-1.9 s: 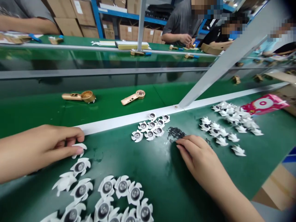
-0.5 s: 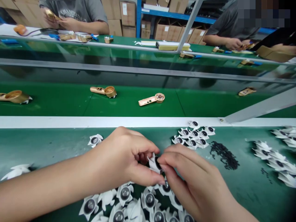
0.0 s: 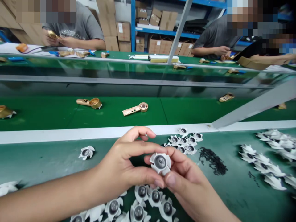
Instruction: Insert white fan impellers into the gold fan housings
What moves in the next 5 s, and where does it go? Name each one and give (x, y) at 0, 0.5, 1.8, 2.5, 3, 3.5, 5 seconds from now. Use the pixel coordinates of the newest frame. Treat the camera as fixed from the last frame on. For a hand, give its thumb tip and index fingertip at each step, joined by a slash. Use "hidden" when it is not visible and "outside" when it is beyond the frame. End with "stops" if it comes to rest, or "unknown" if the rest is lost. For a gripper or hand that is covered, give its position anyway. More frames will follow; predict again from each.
white fan impeller: (160, 163) (178, 145) (173, 154) (136, 108) (127, 108) stops
white fan impeller: (86, 152) (86, 152) (86, 152) (86, 152) (119, 147) (147, 143) (153, 163)
gold fan housing: (136, 109) (139, 104) (174, 145) (131, 106) (52, 112) stops
left hand: (165, 191)/(166, 157) (140, 113)/(134, 111) (148, 145)/(153, 148) (126, 112)/(123, 100) unknown
right hand: (168, 179)/(159, 159) (182, 151)/(180, 145) (171, 155)/(184, 150) (197, 135)/(187, 136) (222, 174)/(216, 170) (208, 169)/(205, 167) (165, 173)/(155, 169)

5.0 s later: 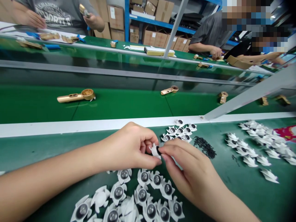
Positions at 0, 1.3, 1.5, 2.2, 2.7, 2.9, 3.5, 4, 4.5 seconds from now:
white fan impeller: (155, 150) (200, 132) (196, 135) (188, 141) (166, 124) (156, 117) (124, 93) stops
white fan impeller: (124, 175) (124, 175) (124, 175) (124, 175) (124, 175) (124, 175) (131, 155) (158, 146) (168, 151)
gold fan housing: (170, 91) (183, 115) (193, 126) (198, 132) (148, 97) (114, 90) stops
left hand: (156, 160)/(156, 152) (171, 123)/(165, 118) (172, 133)/(170, 128) (161, 136)/(165, 133) (144, 103)/(139, 95) (140, 128)/(137, 110) (123, 155)/(131, 139) (155, 156)/(158, 145) (164, 159)/(166, 155)
right hand: (168, 158)/(159, 154) (199, 136)/(195, 132) (194, 139)/(193, 134) (190, 138)/(190, 136) (209, 121)/(200, 124) (206, 136)/(202, 136) (203, 150)/(196, 151) (195, 149)/(193, 153) (175, 151)/(173, 154)

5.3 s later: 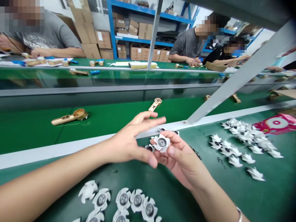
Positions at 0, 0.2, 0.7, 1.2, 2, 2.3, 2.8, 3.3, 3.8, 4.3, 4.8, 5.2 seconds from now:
white fan impeller: (161, 142) (175, 136) (173, 146) (167, 149) (160, 160) (160, 161) (161, 156) (166, 156) hidden hidden hidden hidden
white fan impeller: (123, 199) (123, 199) (123, 199) (123, 199) (123, 199) (123, 199) (123, 199) (123, 199) (123, 199) (128, 194) (140, 163) (143, 158)
gold fan housing: (155, 104) (156, 101) (150, 122) (159, 142) (161, 149) (160, 150) (159, 145) (156, 148) (128, 110) (64, 127) stops
left hand: (160, 147)/(161, 119) (159, 105)/(155, 99) (150, 130)/(144, 130) (151, 149)/(147, 152) (141, 149)/(142, 152) (141, 149)/(143, 152) (141, 147)/(143, 150) (142, 155)/(146, 155) (127, 117)/(121, 113) (130, 199)/(131, 173) (133, 173)/(138, 164) (141, 170)/(142, 157)
right hand: (166, 147)/(161, 135) (175, 141)/(174, 130) (166, 156)/(171, 147) (159, 161)/(169, 150) (162, 161)/(158, 142) (162, 160)/(159, 142) (165, 156)/(164, 142) (158, 159)/(171, 148) (183, 142)/(184, 141) (185, 156)/(181, 156) (165, 156)/(163, 162) (150, 159)/(147, 164)

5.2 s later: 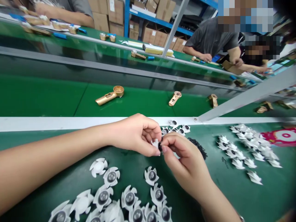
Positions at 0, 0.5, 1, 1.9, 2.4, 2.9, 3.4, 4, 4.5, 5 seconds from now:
white fan impeller: (156, 146) (158, 138) (163, 153) (169, 146) (181, 137) (183, 139) (181, 142) (176, 144) (147, 99) hidden
gold fan housing: (175, 99) (175, 99) (175, 99) (175, 99) (156, 95) (187, 126) (189, 132) (193, 133) (149, 96) (73, 87)
left hand: (158, 156)/(158, 144) (163, 148)/(158, 136) (173, 152)/(166, 146) (171, 142)/(166, 142) (152, 102)/(150, 97) (163, 135)/(155, 135) (152, 134)/(154, 136) (150, 134)/(151, 138) (138, 105)/(133, 101) (108, 160)/(95, 157)
right hand: (165, 147)/(163, 152) (169, 155)/(161, 144) (176, 142)/(174, 138) (170, 155)/(170, 137) (184, 143)/(185, 136) (183, 146)/(184, 139) (184, 146)/(187, 140) (183, 143)/(178, 132) (198, 127)/(186, 122) (200, 155)/(194, 154)

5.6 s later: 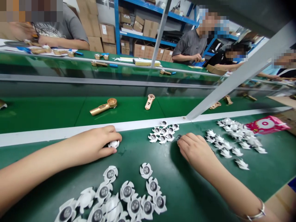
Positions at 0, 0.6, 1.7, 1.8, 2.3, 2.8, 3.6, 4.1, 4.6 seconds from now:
white fan impeller: (114, 144) (127, 148) (156, 132) (166, 122) (166, 120) (171, 117) (172, 120) (139, 111) (108, 103)
gold fan housing: (150, 102) (150, 102) (150, 102) (130, 97) (153, 107) (165, 111) (168, 113) (135, 103) (97, 100)
left hand: (115, 147)/(119, 145) (130, 157)/(128, 145) (152, 128)/(146, 127) (139, 104)/(132, 101) (150, 113)/(149, 111) (158, 119)/(161, 118) (154, 121)/(161, 110) (139, 104)/(132, 96) (154, 164)/(154, 159)
right hand: (181, 144)/(180, 149) (139, 149)/(136, 153) (155, 140)/(156, 123) (161, 133)/(164, 119) (163, 126)/(168, 122) (167, 124)/(172, 119) (172, 123)/(175, 117) unknown

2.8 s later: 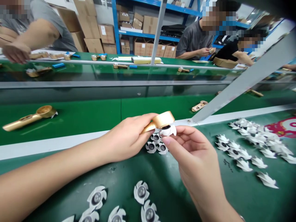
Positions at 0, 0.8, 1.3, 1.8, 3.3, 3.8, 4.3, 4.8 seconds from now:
white fan impeller: (168, 130) (170, 135) (126, 124) (86, 113) stops
white fan impeller: (142, 192) (142, 192) (142, 192) (144, 185) (153, 168) (152, 132) (187, 121) (173, 132)
gold fan housing: (160, 121) (163, 125) (129, 108) (68, 111) stops
gold fan housing: (199, 106) (199, 106) (199, 106) (199, 106) (199, 106) (199, 106) (155, 109) (155, 120)
left hand: (154, 130)/(159, 127) (149, 132)/(159, 116) (133, 109)/(126, 99) (150, 186)/(152, 178) (153, 178)/(154, 169) (150, 130)/(148, 132) (155, 110)/(153, 105) (153, 131)/(143, 129)

